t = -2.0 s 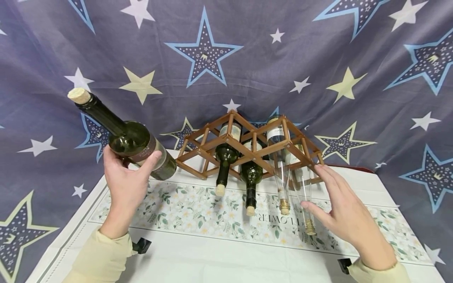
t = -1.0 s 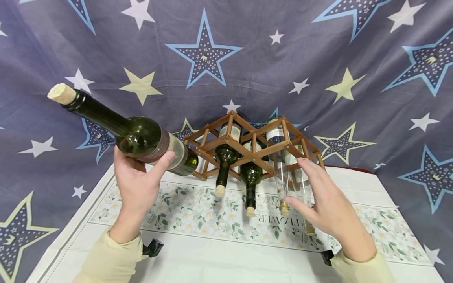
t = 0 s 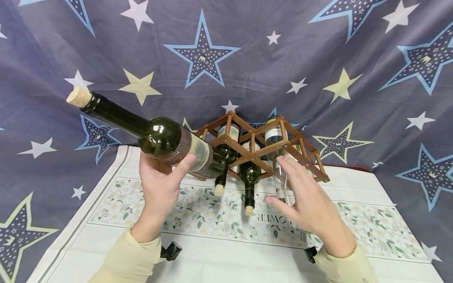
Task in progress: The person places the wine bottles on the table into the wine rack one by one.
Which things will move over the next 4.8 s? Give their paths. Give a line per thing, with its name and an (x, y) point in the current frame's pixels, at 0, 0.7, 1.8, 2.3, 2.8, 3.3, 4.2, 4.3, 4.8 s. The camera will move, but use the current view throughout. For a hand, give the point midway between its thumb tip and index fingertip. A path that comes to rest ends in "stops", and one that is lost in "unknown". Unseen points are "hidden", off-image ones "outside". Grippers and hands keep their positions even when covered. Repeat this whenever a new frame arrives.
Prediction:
green wine bottle with cork and brown-cream label: (168, 143) (188, 148) (212, 162) (217, 163) (221, 163) (225, 162) (239, 164) (240, 164) (242, 168)
left hand: (176, 144) (195, 150) (222, 166) (226, 167) (227, 168) (214, 169) (185, 167) (184, 168) (185, 173)
right hand: (265, 179) (250, 180) (245, 178) (249, 178) (254, 176) (259, 175) (273, 175) (274, 176) (278, 178)

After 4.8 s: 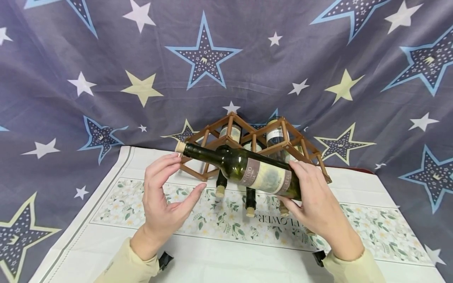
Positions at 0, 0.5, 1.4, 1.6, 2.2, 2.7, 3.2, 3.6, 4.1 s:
green wine bottle with cork and brown-cream label: (243, 169) (241, 175) (237, 182) (235, 183) (233, 186) (226, 187) (221, 188) (215, 187) (206, 187)
left hand: (186, 174) (196, 176) (206, 175) (205, 174) (204, 178) (198, 181) (194, 184) (187, 184) (177, 184)
right hand: (279, 179) (280, 182) (277, 185) (276, 185) (275, 187) (273, 186) (271, 187) (269, 186) (272, 184)

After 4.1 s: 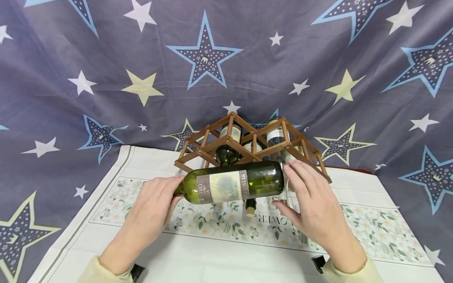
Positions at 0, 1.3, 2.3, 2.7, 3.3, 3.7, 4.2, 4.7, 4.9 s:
green wine bottle with cork and brown-cream label: (207, 186) (177, 183) (168, 190) (167, 197) (165, 199) (165, 199) (168, 198) (170, 197) (173, 198)
left hand: (177, 184) (147, 193) (136, 210) (136, 215) (136, 217) (138, 217) (142, 216) (145, 216) (149, 217)
right hand: (273, 184) (292, 186) (305, 189) (307, 190) (310, 192) stops

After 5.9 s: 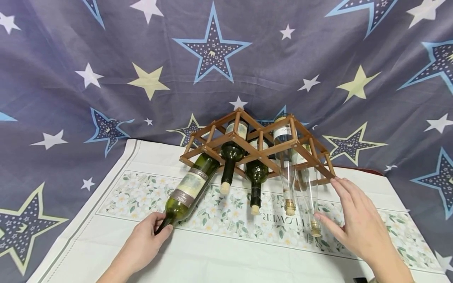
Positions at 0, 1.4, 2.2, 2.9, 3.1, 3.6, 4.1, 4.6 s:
green wine bottle with cork and brown-cream label: (185, 193) (198, 184) (200, 179) (203, 174) (204, 173) (205, 169) (206, 166) (207, 164)
left hand: (165, 220) (181, 212) (186, 203) (189, 197) (190, 195) (192, 190) (193, 185) (194, 182)

